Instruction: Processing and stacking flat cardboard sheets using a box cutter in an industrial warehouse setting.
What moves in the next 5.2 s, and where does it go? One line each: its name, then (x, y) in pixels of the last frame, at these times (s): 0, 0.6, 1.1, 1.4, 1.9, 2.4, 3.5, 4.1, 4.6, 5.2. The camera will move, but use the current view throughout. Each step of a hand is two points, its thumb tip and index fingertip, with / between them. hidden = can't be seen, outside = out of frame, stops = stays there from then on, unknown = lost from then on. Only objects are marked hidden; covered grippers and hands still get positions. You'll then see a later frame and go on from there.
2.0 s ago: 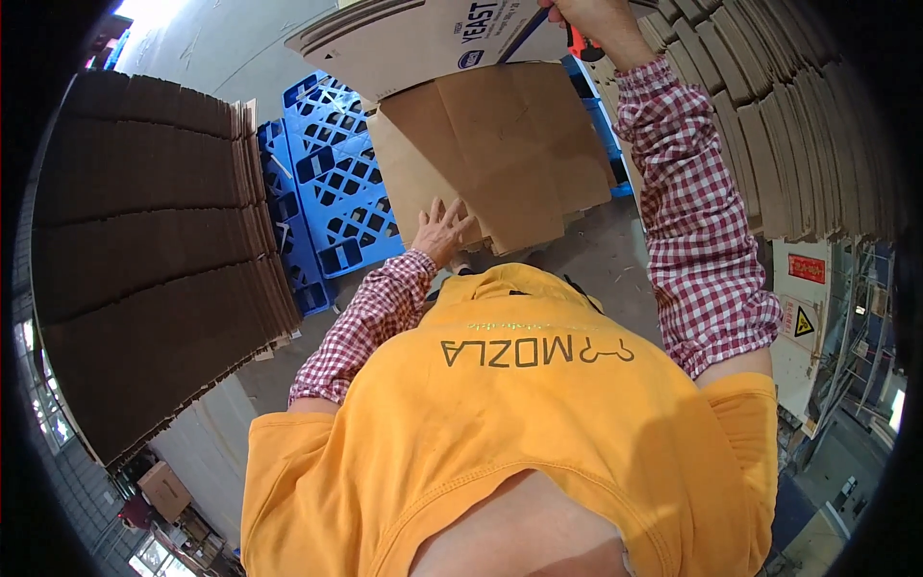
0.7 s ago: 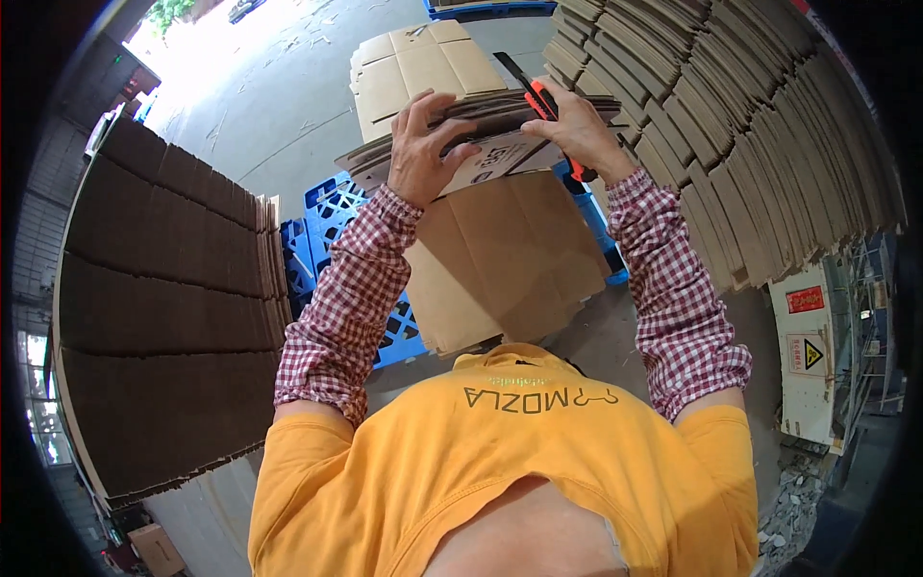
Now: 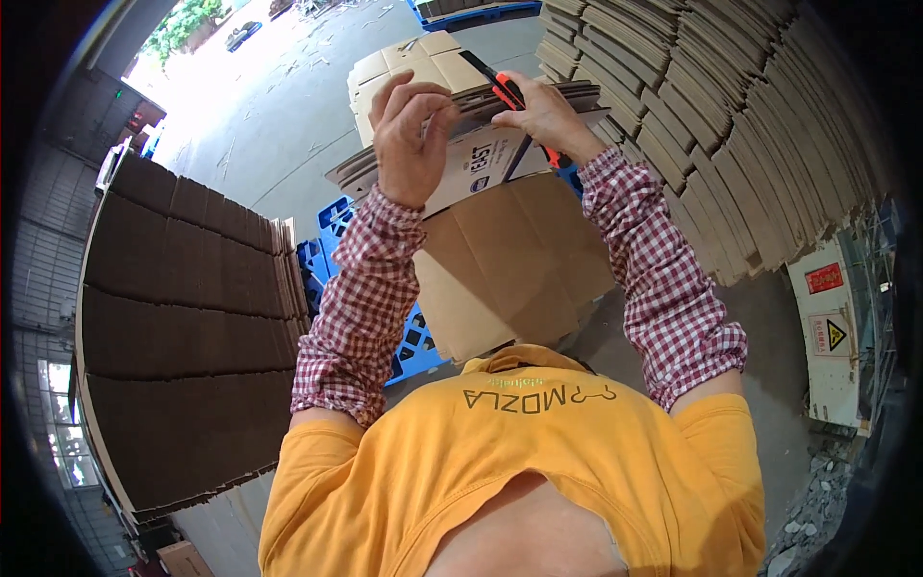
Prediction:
orange and black box cutter: (515, 101) (509, 98) (538, 121) (512, 181) (502, 186) (498, 183) (532, 146) (535, 148) (546, 148) (515, 125)
bundle of flattened cardboard boxes: (473, 147) (470, 144) (461, 132) (461, 131) (459, 125) (459, 124) (437, 177) (437, 187) (444, 174) (448, 152)
left hand: (454, 111)/(449, 109) (441, 109)/(434, 91) (432, 95)/(421, 79) (437, 91)/(428, 76) (438, 90)/(430, 75) (441, 87)/(430, 73) (497, 332)/(493, 297) (484, 340)/(489, 305) (486, 345)/(510, 317) (408, 190)/(417, 161)
right hand: (495, 120)/(504, 75) (491, 117)/(497, 76) (510, 116)/(528, 96) (486, 141)/(488, 154) (479, 148)/(478, 166) (474, 143)/(474, 157) (482, 84)/(491, 86) (486, 82)/(496, 87) (498, 89)/(507, 92) (490, 127)/(503, 94)

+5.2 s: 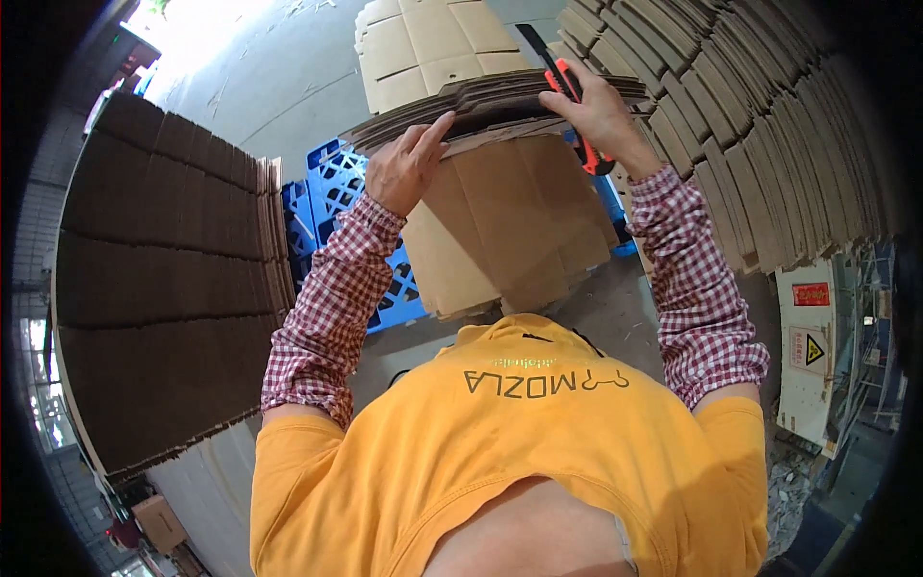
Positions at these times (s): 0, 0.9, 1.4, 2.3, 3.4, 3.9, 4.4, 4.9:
orange and black box cutter: (568, 98) (542, 60) (518, 60) (598, 164) (576, 152) (580, 161) (587, 172) (578, 178)
bundle of flattened cardboard boxes: (490, 113) (508, 93) (510, 98) (517, 87) stops
left hand: (437, 146)/(454, 116) (489, 62)/(489, 21) (497, 71)/(496, 30) (493, 58)/(491, 15) (491, 57)/(484, 14) stops
right hand: (543, 95)/(559, 62) (536, 78)/(541, 47) (523, 80)/(518, 44) (593, 118)/(576, 124) (566, 101)/(550, 112) (568, 110)/(552, 122) (573, 117)/(556, 131) (563, 124)/(547, 138)

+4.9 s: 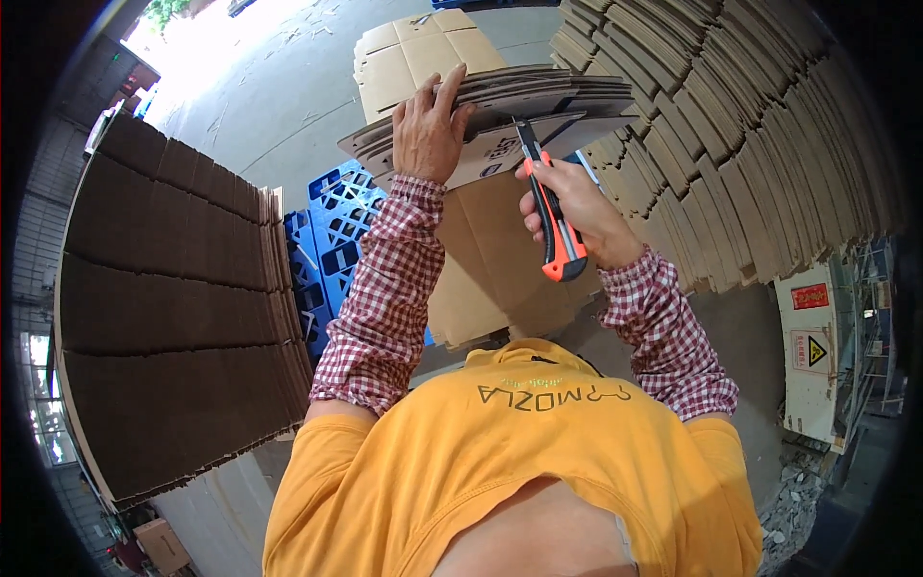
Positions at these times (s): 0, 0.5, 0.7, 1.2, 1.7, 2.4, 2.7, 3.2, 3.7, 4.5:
orange and black box cutter: (551, 209) (552, 218) (561, 208) (532, 249) (555, 202) (555, 178) (563, 185) (555, 177) (556, 178) (559, 161)
left hand: (466, 107)/(459, 67) (471, 110)/(463, 70) (472, 109)/(464, 70) (469, 107)/(460, 67) (468, 111)/(462, 71) (464, 97)/(449, 63) (463, 94)/(448, 64) (459, 100)/(428, 55) (464, 101)/(429, 54) (456, 92)/(421, 40)
right hand: (534, 162)/(522, 175) (537, 168)/(522, 184) (542, 160)/(528, 174) (510, 201)/(497, 220) (534, 159)/(521, 171) (541, 131)/(533, 146) (544, 141)/(538, 158) (538, 134)/(531, 151) (531, 135)/(525, 154) (553, 120)/(542, 128)

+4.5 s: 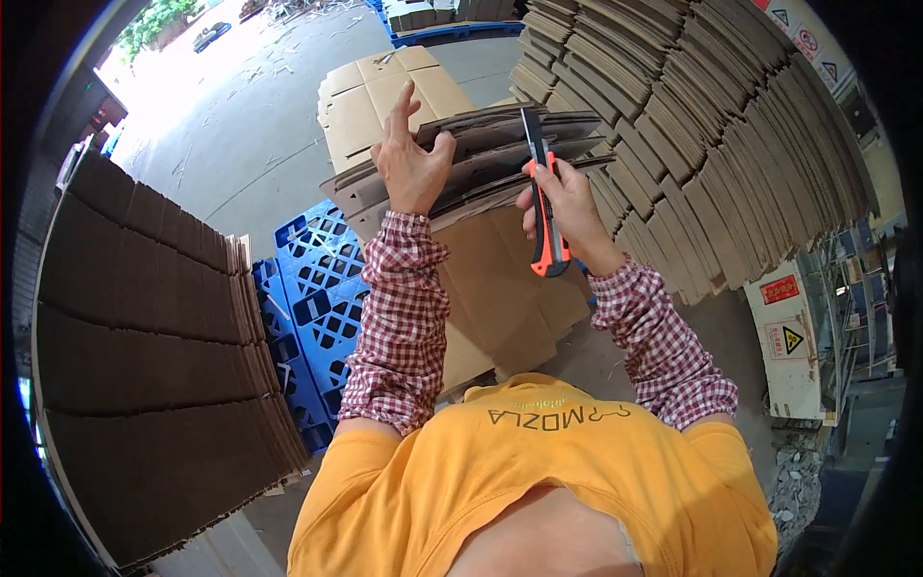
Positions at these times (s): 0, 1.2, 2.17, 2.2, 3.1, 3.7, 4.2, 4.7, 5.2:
orange and black box cutter: (545, 202) (540, 186) (547, 220) (550, 217) (624, 279) (654, 262) (724, 311) (683, 362) (719, 331)
bundle of flattened cardboard boxes: (473, 162) (482, 168) (493, 160) (493, 163) (465, 206) (480, 196) (527, 193) (534, 170) (499, 161)
left hand: (442, 137)/(409, 83) (458, 135)/(443, 114) (464, 121)/(454, 118) (465, 121)/(454, 119) (491, 304)/(483, 284) (442, 281)/(431, 282) (527, 286)/(503, 270) (518, 132)/(512, 102) (470, 134)/(459, 101)
right hand: (539, 162)/(526, 171) (532, 158)/(525, 165) (552, 180)/(537, 186) (557, 179)/(541, 185) (617, 251)/(625, 260) (645, 238)/(653, 244) (695, 305)/(716, 293) (663, 345)/(680, 324) (703, 313)/(713, 298)

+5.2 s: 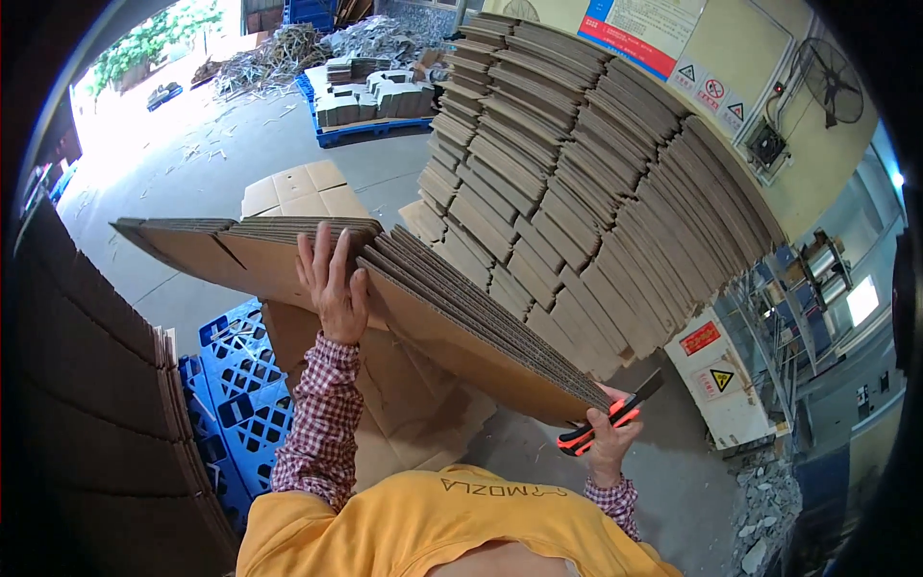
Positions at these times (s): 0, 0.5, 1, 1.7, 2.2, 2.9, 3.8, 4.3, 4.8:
orange and black box cutter: (611, 418) (638, 454) (656, 464) (791, 358) (822, 226) (804, 227) (584, 380) (511, 408) (518, 386)
bundle of flattened cardboard boxes: (382, 296) (371, 324) (384, 357) (670, 190) (719, 143) (705, 141) hidden hidden hidden
single flattened cardboard box: (368, 361) (368, 361) (368, 361) (368, 361) (368, 361) (368, 361) (368, 361) (400, 400) (387, 414)
left hand: (358, 267)/(348, 235) (309, 341)/(336, 331) (317, 355)/(340, 343) (379, 180)/(390, 166) outside (633, 46)/(622, 41) (381, 434)/(369, 434) (366, 470)/(343, 472) (349, 461)/(344, 473)
right hand: (591, 407)/(603, 388) (597, 456)/(626, 422) (626, 467)/(646, 436) (807, 332)/(799, 322) (831, 208)/(825, 208) (796, 216)/(797, 217) (580, 371)/(580, 372) (492, 399)/(494, 397) (497, 383)/(504, 384)

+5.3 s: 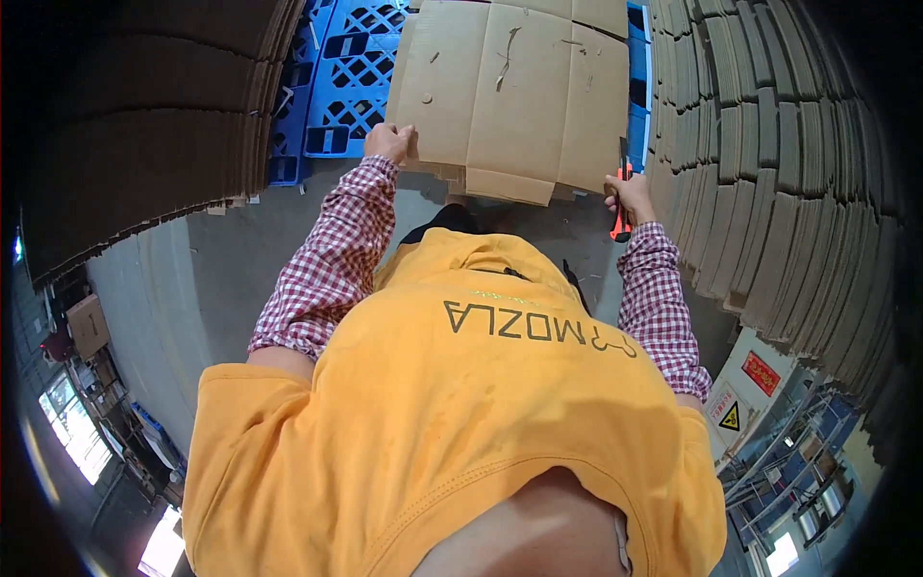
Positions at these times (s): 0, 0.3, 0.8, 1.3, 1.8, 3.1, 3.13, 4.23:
orange and black box cutter: (623, 199) (640, 190) (697, 141) (697, 129) (703, 120) (667, 103) (643, 85) (630, 25)
single flattened cardboard box: (512, 79) (514, 72) (498, 23) (511, 14) (495, 9) (518, 4) (519, 5) outside
left hand: (411, 128)/(399, 136) (402, 124)/(391, 126) (488, 94)/(489, 79) outside (411, 22)/(407, 9) outside outside outside
right hand: (606, 177)/(610, 185) (623, 170)/(630, 177) (681, 106)/(681, 120) (696, 93)/(694, 88) (703, 80)/(698, 84) (657, 58)/(662, 50) (628, 46)/(636, 36) outside

